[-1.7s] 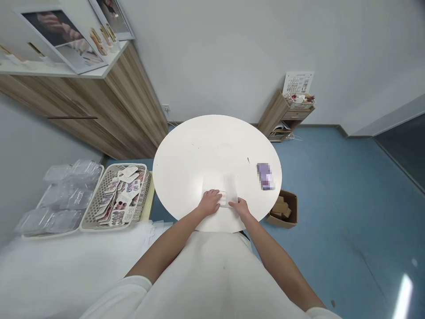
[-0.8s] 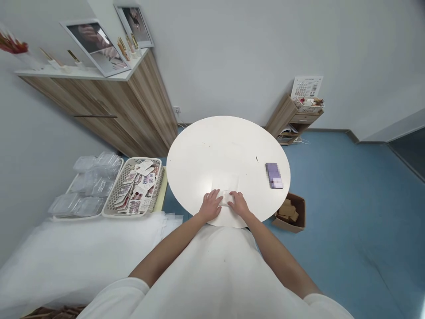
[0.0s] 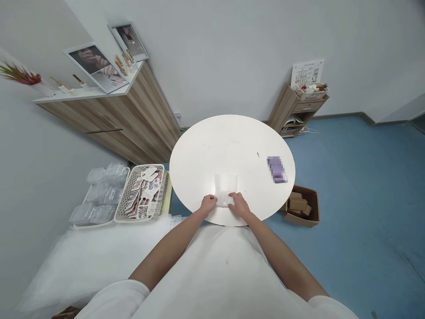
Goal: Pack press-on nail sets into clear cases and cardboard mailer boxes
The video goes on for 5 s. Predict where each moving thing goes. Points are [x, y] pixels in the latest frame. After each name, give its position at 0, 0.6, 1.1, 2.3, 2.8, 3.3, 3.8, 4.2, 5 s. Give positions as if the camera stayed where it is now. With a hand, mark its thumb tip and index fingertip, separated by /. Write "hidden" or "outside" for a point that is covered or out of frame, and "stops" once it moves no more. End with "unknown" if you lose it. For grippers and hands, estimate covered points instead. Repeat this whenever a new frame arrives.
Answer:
nail case in white foam wrap: [225, 195] [229, 191] [230, 189] [231, 194] [230, 195] [226, 192] [192, 181] [180, 174] [179, 173]
left hand: [216, 200]/[216, 201] [228, 205]/[231, 203] [228, 204]/[231, 195] [224, 200]/[223, 194] [227, 203]/[226, 194] [225, 203]/[220, 194] [193, 193]/[188, 185] [179, 182]/[175, 177] [185, 202]/[183, 197]
right hand: [230, 206]/[230, 196] [231, 201]/[230, 196] [234, 199]/[235, 193] [237, 197]/[240, 188] [235, 207]/[234, 196] [232, 202]/[230, 192] [196, 190]/[197, 181] [182, 183]/[185, 174] [195, 200]/[195, 188]

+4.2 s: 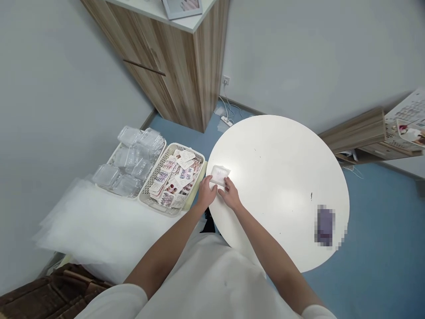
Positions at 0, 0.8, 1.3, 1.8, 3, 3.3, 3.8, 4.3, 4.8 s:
brown cardboard mailer box: outside outside outside outside outside outside outside outside [217, 247]
left hand: [215, 186]/[213, 176] [216, 215]/[214, 205] [208, 265]/[205, 249] outside outside outside outside outside outside
right hand: [219, 190]/[224, 177] [229, 220]/[231, 203] [212, 258]/[206, 250] outside outside outside outside outside [274, 285]/[272, 255]

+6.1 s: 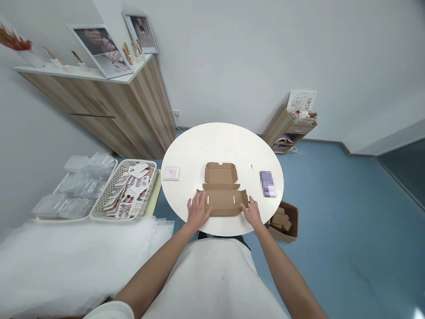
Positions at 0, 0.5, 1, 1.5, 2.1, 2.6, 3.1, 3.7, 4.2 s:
brown cardboard mailer box: [222, 193] [221, 190] [221, 188] [218, 196] [216, 199] [215, 199] [215, 201] stops
left hand: [209, 208]/[205, 193] [216, 220]/[215, 204] [215, 213]/[211, 191] [212, 217]/[212, 193] [191, 218]/[189, 202] [192, 210]/[194, 207] [201, 209]/[198, 207] [197, 212]/[196, 208] [203, 226]/[205, 194]
right hand: [243, 204]/[248, 195] [236, 178]/[237, 178] [235, 180]/[237, 184] [230, 197]/[236, 184] [227, 221]/[226, 197] [227, 222]/[224, 197] [222, 225]/[221, 199] [221, 229]/[222, 200] [222, 228]/[223, 199]

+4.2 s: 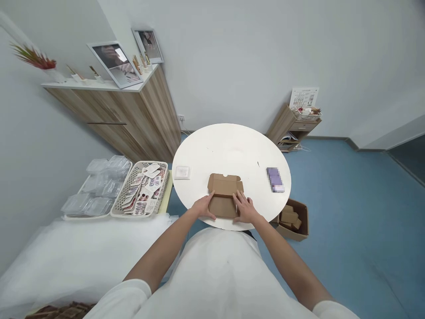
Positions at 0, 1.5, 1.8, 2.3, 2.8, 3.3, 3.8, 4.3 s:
brown cardboard mailer box: [224, 198] [232, 198] [231, 197] [239, 188] [243, 177] stops
left hand: [215, 220]/[215, 191] [228, 221]/[216, 196] [221, 212]/[216, 206] [228, 197]/[224, 195] [234, 186]/[231, 184] [231, 189]/[225, 186] [222, 197]/[218, 194] [183, 187]/[178, 182]
right hand: [233, 222]/[233, 194] [244, 211]/[248, 209] [245, 212]/[248, 208] [252, 201]/[250, 199] [256, 189]/[254, 187] [255, 192]/[255, 188] [253, 195]/[255, 189] [207, 196]/[207, 193]

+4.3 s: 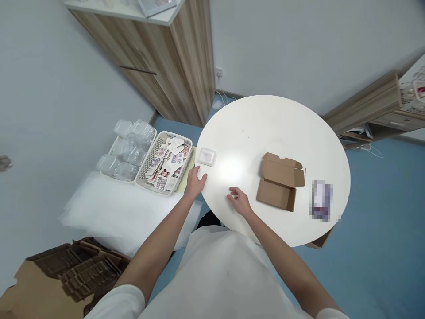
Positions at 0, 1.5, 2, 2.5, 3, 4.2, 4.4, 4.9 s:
nail case in white foam wrap: [207, 157] [272, 190] [279, 197] [280, 197] [265, 204] [262, 198] [262, 198] hidden
brown cardboard mailer box: [279, 185] [279, 185] [279, 185] [278, 186] [265, 191] [261, 188] [264, 185] [261, 197]
left hand: [205, 175]/[200, 167] [265, 197]/[264, 187] [272, 207]/[272, 199] [267, 201]/[262, 188] [251, 203]/[248, 192] [243, 161]/[248, 171] [246, 161]/[252, 168] [242, 183]/[250, 186]
right hand: [229, 196]/[229, 190] [277, 200]/[277, 194] [277, 208]/[276, 202] [292, 209]/[293, 196] [277, 219]/[274, 204] [293, 177]/[284, 187] [295, 175]/[284, 181] [302, 205]/[279, 196]

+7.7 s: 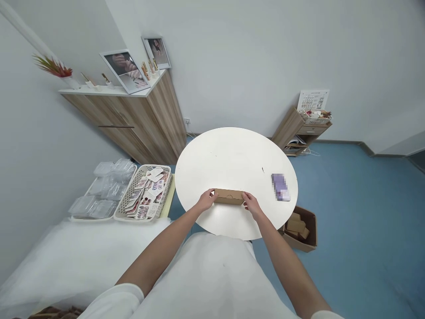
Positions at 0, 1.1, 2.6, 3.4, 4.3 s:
brown cardboard mailer box: [229, 197] [235, 206] [345, 231] [331, 215] hidden
left hand: [218, 193]/[217, 190] [226, 211]/[219, 202] [338, 231]/[329, 216] [310, 222]/[300, 216] [208, 233]/[204, 227]
right hand: [244, 194]/[241, 194] [248, 210]/[254, 202] unknown

